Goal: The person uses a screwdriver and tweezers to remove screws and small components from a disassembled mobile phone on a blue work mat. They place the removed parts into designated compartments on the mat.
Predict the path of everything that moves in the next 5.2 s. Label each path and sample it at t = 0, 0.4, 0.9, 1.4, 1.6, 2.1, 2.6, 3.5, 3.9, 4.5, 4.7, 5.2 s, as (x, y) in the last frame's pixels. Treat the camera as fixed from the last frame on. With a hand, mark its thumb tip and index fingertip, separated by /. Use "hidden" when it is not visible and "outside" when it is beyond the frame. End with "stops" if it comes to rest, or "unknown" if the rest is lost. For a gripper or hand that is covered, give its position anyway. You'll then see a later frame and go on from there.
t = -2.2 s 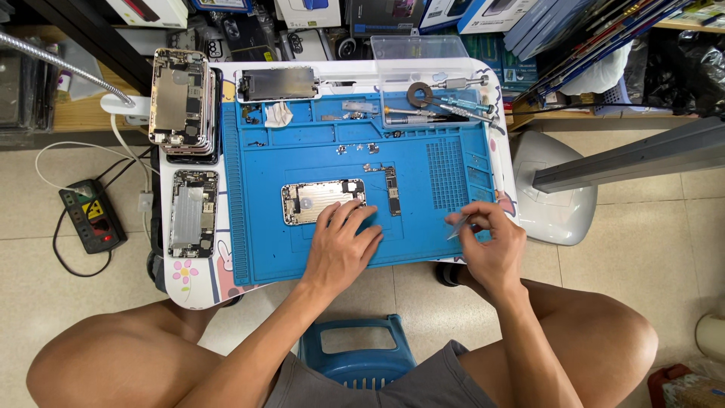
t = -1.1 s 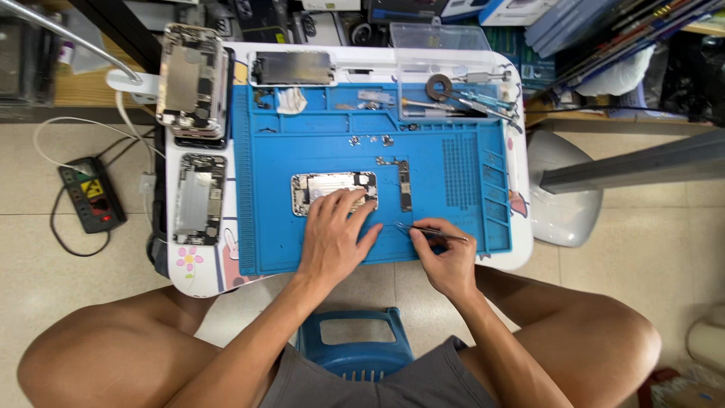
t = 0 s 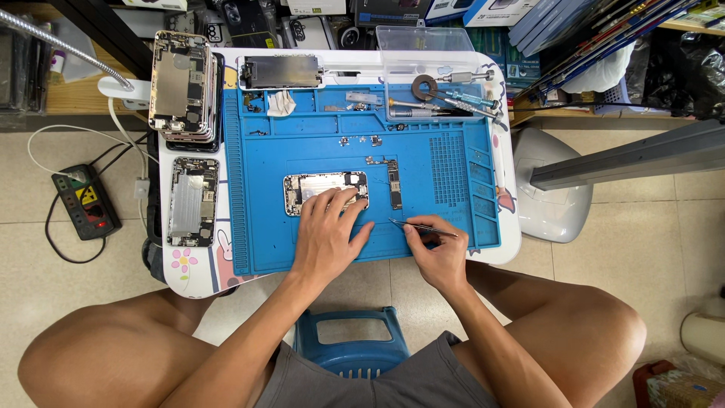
metal tweezers: (428, 228) (427, 228) (427, 227) (433, 226) (457, 209) (439, 191) (439, 195) (439, 195) (439, 195) hidden hidden hidden
blue-handled screwdriver: (471, 99) (471, 99) (471, 99) (471, 99) (471, 99) (471, 99) (471, 99) (468, 135) (446, 162) (401, 181) (394, 185) (390, 186)
right hand: (408, 224)/(408, 221) (410, 224)/(409, 221) (410, 224)/(409, 220) (415, 224)/(415, 220) (438, 203)/(442, 199) (435, 200)/(432, 184) (500, 114)/(501, 109) (482, 130)/(483, 122) (451, 160)/(452, 151) (397, 178)/(396, 177) (385, 183)/(384, 181) (383, 189)/(381, 183)

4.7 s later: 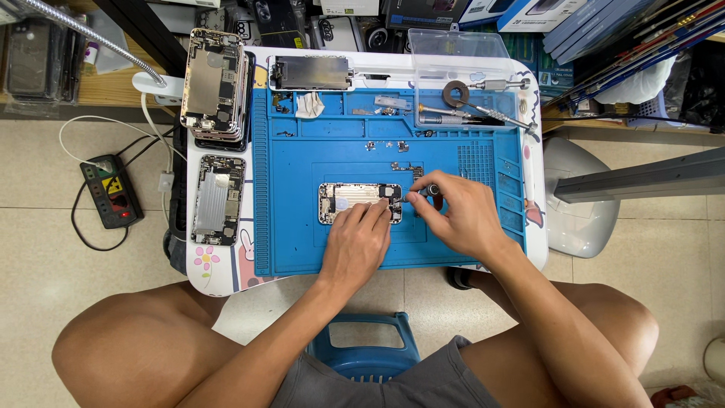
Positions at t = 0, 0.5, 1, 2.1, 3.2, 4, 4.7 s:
blue-handled screwdriver: (421, 194) (417, 195) (402, 194) hidden hidden (399, 194) hidden
right hand: (414, 192)/(412, 190) (411, 198)/(409, 192) (403, 187)/(403, 191) (402, 192)/(397, 180) (397, 193)/(395, 187) (397, 197)/(397, 191) (395, 196)/(403, 196)

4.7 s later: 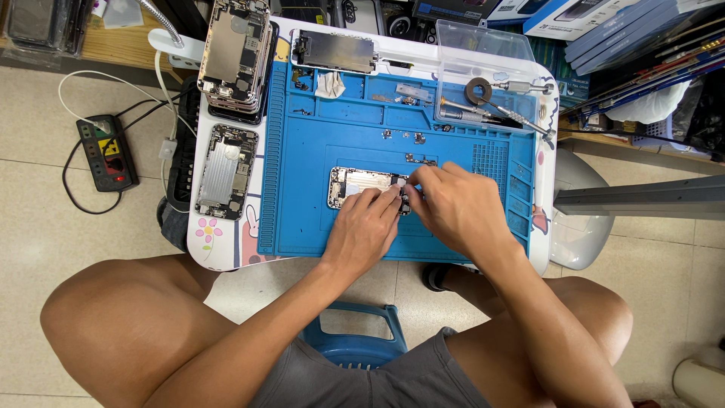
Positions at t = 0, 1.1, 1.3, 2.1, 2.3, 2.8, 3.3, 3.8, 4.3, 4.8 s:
blue-handled screwdriver: hidden hidden hidden hidden hidden hidden hidden (413, 187) (439, 172) (539, 89)
right hand: (412, 187)/(419, 188) (410, 187)/(409, 181) (406, 186)/(411, 180) (415, 195)/(418, 202) (413, 191)/(413, 185) (411, 192)/(413, 185) (407, 191)/(404, 182) (416, 188)/(408, 173) (440, 171)/(438, 163) (542, 97)/(544, 83)

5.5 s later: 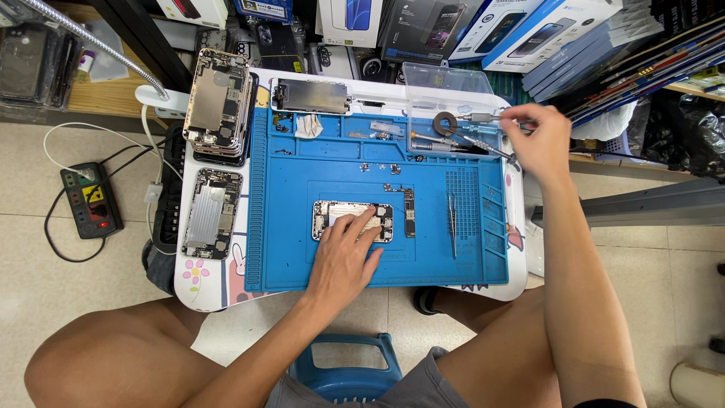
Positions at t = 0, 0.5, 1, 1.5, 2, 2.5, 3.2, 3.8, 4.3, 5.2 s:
silver screwdriver: (484, 117) (483, 116) (505, 119) (446, 203) (425, 210) (404, 216) (398, 218) (392, 218) (386, 219) (387, 222)
right hand: (502, 123)/(501, 114) (507, 120)/(507, 107) (552, 92)/(533, 112) (453, 202)/(447, 195) (434, 197)/(419, 207) (400, 212)/(400, 213) (393, 216)/(394, 216) (395, 207)/(396, 210) (393, 208)/(389, 207) (395, 218)/(389, 213)

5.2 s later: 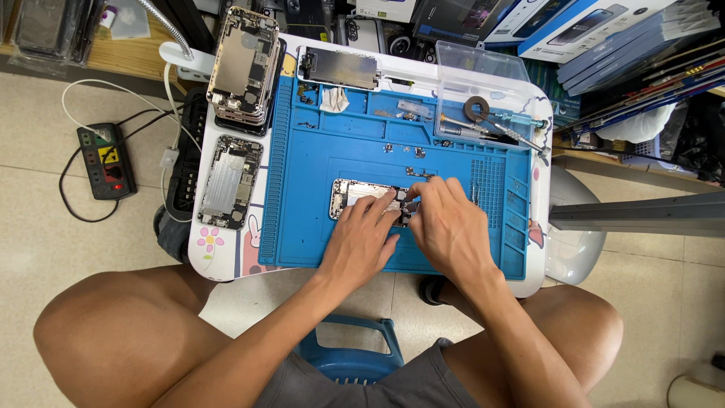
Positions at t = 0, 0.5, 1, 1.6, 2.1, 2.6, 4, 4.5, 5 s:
silver screwdriver: (413, 206) (418, 205) (417, 205) (426, 207) (439, 201) (543, 116) (544, 105) (523, 112) (523, 104)
right hand: (420, 203)/(414, 197) (428, 199)/(421, 191) (427, 199)/(420, 186) (425, 211)/(423, 195) (434, 201)/(441, 194) (553, 111)/(553, 111) (550, 91)/(555, 94) (533, 112)/(534, 121) (552, 111)/(549, 110)

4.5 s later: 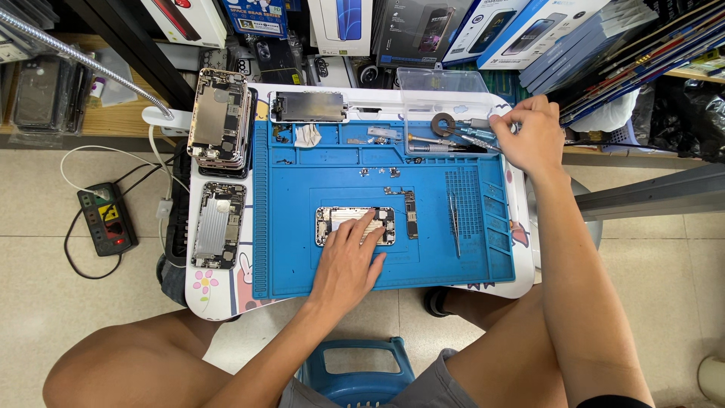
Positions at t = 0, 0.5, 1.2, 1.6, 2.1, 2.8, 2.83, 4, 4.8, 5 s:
small black phone speaker module: (382, 214) (382, 214) (382, 214) (382, 213) (383, 213) (392, 210) (392, 210) (389, 219) (390, 227) (392, 229)
left hand: (381, 253)/(381, 232) (380, 253)/(381, 232) (384, 235)/(377, 216) (376, 222)/(372, 206) (370, 219)/(370, 201) (395, 234)/(388, 218) (396, 233)/(389, 218) (383, 222)/(385, 214) (375, 222)/(390, 212) (382, 225)/(394, 215)
right hand: (495, 120)/(499, 128) (511, 116)/(509, 116) (421, 224)/(418, 220) (397, 221)/(390, 214) (391, 218)/(393, 211) (402, 210)/(399, 213) (402, 210)/(399, 213) (397, 221)/(395, 221) (399, 231)/(396, 231) (403, 237)/(397, 232)

